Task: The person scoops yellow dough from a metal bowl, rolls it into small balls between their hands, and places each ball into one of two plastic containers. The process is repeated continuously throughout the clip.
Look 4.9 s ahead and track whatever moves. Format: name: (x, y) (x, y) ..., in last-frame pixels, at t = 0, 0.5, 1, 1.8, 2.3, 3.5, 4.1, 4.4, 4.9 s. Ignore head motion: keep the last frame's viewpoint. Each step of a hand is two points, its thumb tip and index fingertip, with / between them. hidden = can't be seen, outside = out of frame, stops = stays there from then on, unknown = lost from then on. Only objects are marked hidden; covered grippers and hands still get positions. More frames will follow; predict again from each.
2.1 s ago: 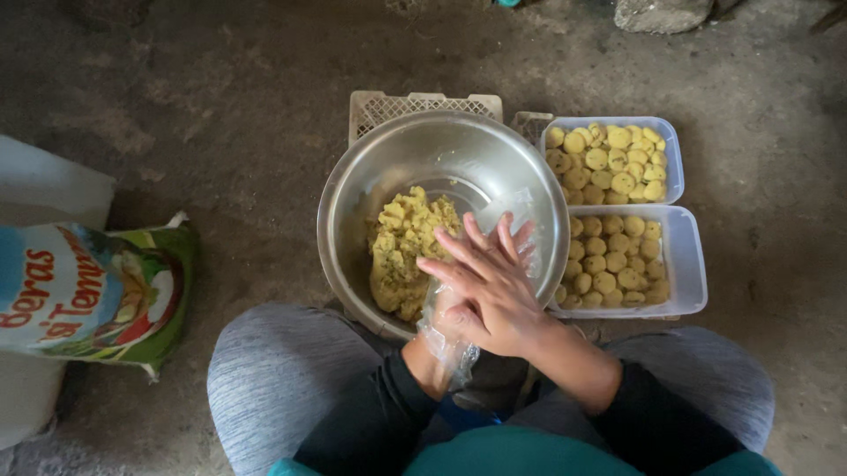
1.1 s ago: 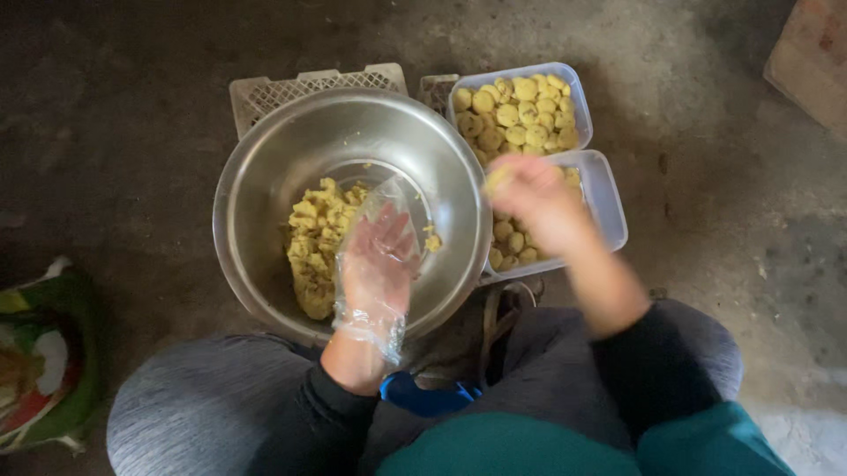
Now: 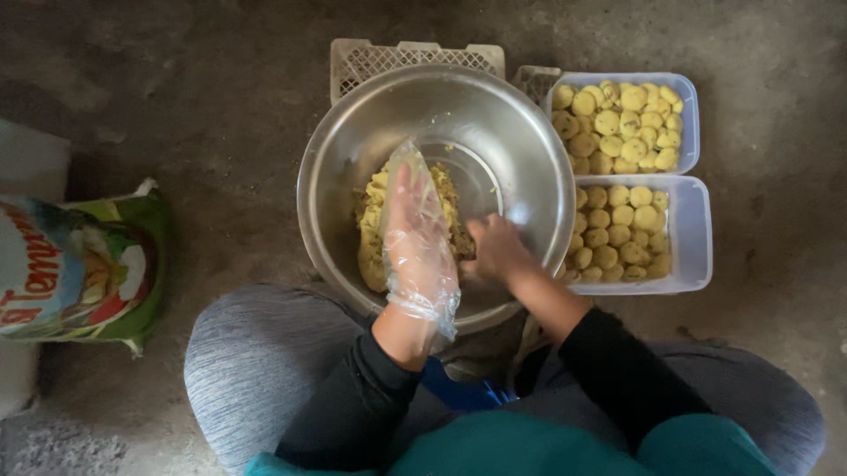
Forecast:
yellow dough ball: hidden (472, 254) (504, 222) (551, 199) (586, 181) (575, 204) hidden hidden hidden
left hand: (399, 189)/(405, 162) (402, 189)/(415, 164) (476, 197)/(513, 196) (434, 183)/(481, 171) (439, 189)/(480, 182) (452, 193)/(497, 186) (468, 234)/(519, 201) (439, 203)/(483, 184) (441, 289)/(430, 215)
right hand: (463, 267)/(470, 223) (477, 261)/(478, 261) (517, 223)/(516, 213) (623, 142)/(587, 184) (607, 145)/(580, 141) (597, 166)/(569, 182) (507, 262)/(525, 213) (434, 275)/(422, 204) (434, 306)/(419, 238)

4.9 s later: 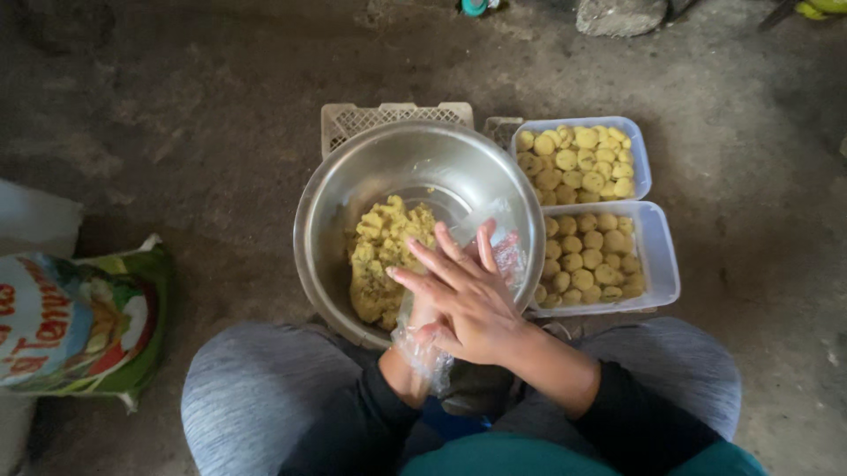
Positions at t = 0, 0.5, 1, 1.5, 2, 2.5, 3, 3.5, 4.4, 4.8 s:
yellow dough ball: hidden (455, 293) (509, 253) (619, 260) (617, 262) stops
yellow dough ball: hidden hidden hidden hidden hidden hidden (455, 253) (477, 264) (520, 262) hidden
left hand: (421, 322)/(407, 255) (407, 226)/(467, 194) (413, 230)/(445, 217) (412, 229)/(439, 212) (384, 225)/(415, 204) (342, 234)/(367, 207) (396, 234)/(405, 207) (467, 260)/(471, 252) (459, 253)/(469, 231) (450, 243)/(486, 234)
right hand: (416, 338)/(399, 277) (470, 285)/(465, 255) (507, 269)/(502, 250) (613, 249)/(625, 245) (626, 225)/(638, 217) (422, 298)/(417, 277) (474, 243)/(464, 234) (474, 273)/(472, 244) (522, 231)/(501, 232) (536, 217)/(517, 251)

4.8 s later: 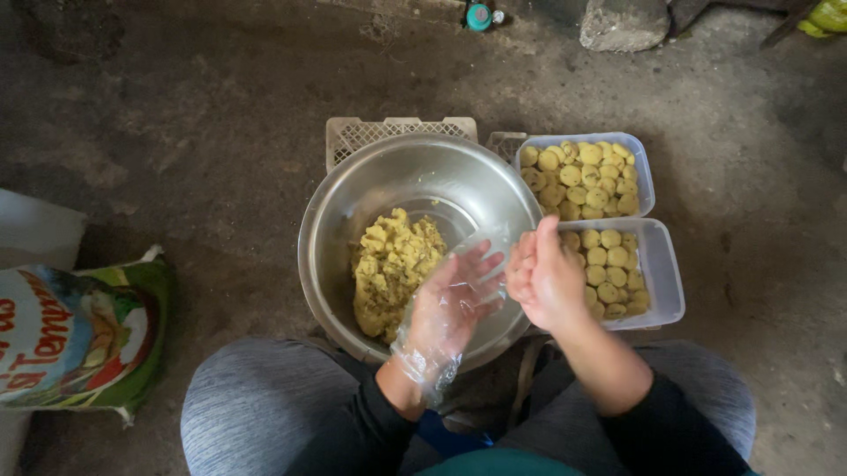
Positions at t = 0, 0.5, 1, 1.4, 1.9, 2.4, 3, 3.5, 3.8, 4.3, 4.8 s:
yellow dough ball: hidden hidden hidden hidden (467, 311) (529, 271) (629, 288) stops
left hand: (453, 253)/(488, 244) (444, 262)/(496, 248) (402, 352)/(394, 314) (453, 300)/(473, 244) (420, 248)/(477, 220) (415, 241)/(451, 219) (398, 234)/(434, 209) (358, 241)/(394, 208) (343, 242)/(381, 209) (427, 252)/(430, 245) (461, 267)/(467, 258)
right hand: (539, 227)/(520, 261) (442, 268)/(446, 213) (420, 334)/(397, 283) (431, 337)/(411, 294) (485, 296)/(472, 267) (532, 283)/(526, 264) (628, 283)/(638, 267) (455, 332)/(461, 261) (452, 317)/(455, 279) (480, 273)/(481, 274) (472, 294)/(469, 253)

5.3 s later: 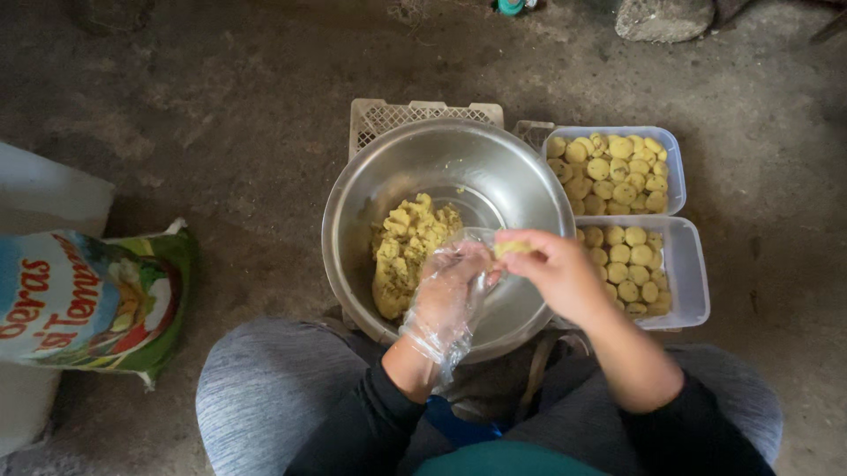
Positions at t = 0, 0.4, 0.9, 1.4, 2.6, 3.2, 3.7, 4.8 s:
yellow dough ball: (511, 247) (530, 253) (557, 261) (549, 236) (536, 254) hidden hidden (483, 283)
left hand: (485, 257)/(488, 255) (479, 271)/(484, 248) (480, 263)/(484, 249) (471, 250)/(480, 230) (451, 237)/(479, 220) (475, 255)/(522, 239) (504, 244)/(545, 231) (440, 218)/(495, 190)
right hand: (505, 259)/(494, 238) (528, 231)/(513, 234) (579, 202)/(559, 251) (560, 204)/(529, 205) (551, 222)/(531, 235) (444, 303)/(429, 266) (458, 255)/(460, 203) (498, 280)/(487, 246)

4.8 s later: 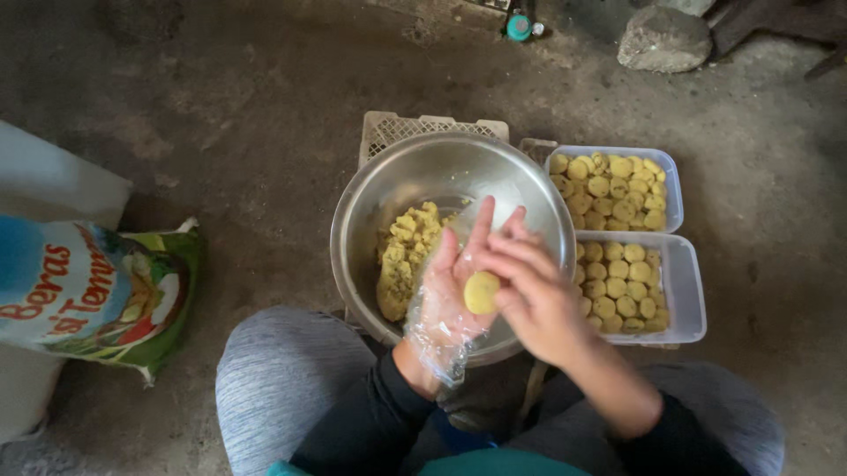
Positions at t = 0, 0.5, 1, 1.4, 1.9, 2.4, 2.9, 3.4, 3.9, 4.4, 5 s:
yellow dough ball: (482, 292) (537, 263) (653, 253) stops
yellow dough ball: hidden hidden hidden hidden hidden (496, 248) (499, 268) (545, 256) (566, 262) (500, 260) (527, 256)
left hand: (441, 229)/(494, 204) (432, 236)/(464, 218) (407, 233)/(440, 211) (385, 225)/(414, 199) (375, 230)/(407, 202) (463, 249)/(474, 245) (489, 261)/(495, 257) (471, 263)/(492, 256) (499, 291)/(486, 251) (487, 264)/(484, 256) (472, 257)/(483, 251)
right hand: (496, 290)/(486, 257) (534, 277)/(536, 253) (645, 254)/(659, 245) (600, 200)/(604, 194) (455, 257)/(458, 243) (504, 233)/(491, 236) (495, 273)/(489, 242) (547, 231)/(528, 231) (599, 206)/(567, 254) (509, 251)/(484, 244) (542, 244)/(532, 241)

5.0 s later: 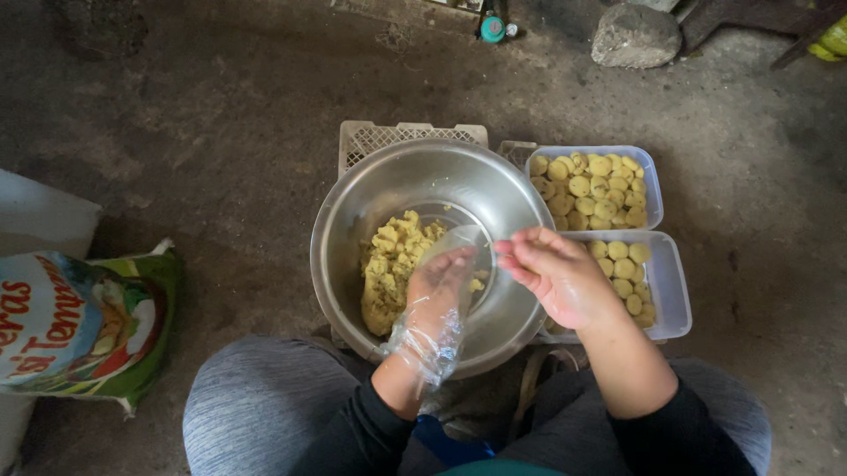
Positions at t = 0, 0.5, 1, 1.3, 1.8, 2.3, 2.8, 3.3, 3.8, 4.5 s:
yellow dough ball: (516, 259) (537, 255) hidden hidden hidden hidden (451, 297) (572, 236) (643, 266) (640, 270)
left hand: (461, 263)/(471, 256) (440, 253)/(460, 236) (452, 247)/(491, 242) (465, 257)/(513, 244) (439, 280)/(459, 246) (419, 307)/(415, 246) (410, 247)/(466, 219) (417, 245)/(447, 225) (408, 241)/(438, 220) (318, 242)/(345, 203)
right hand: (529, 246)/(520, 244) (574, 219)/(538, 242) (480, 286)/(466, 265) (458, 278)/(452, 218) (436, 327)/(419, 270) (429, 330)/(413, 285) (461, 300)/(456, 267) (565, 246)/(563, 232) (645, 261)/(651, 254) (454, 325)/(459, 278)

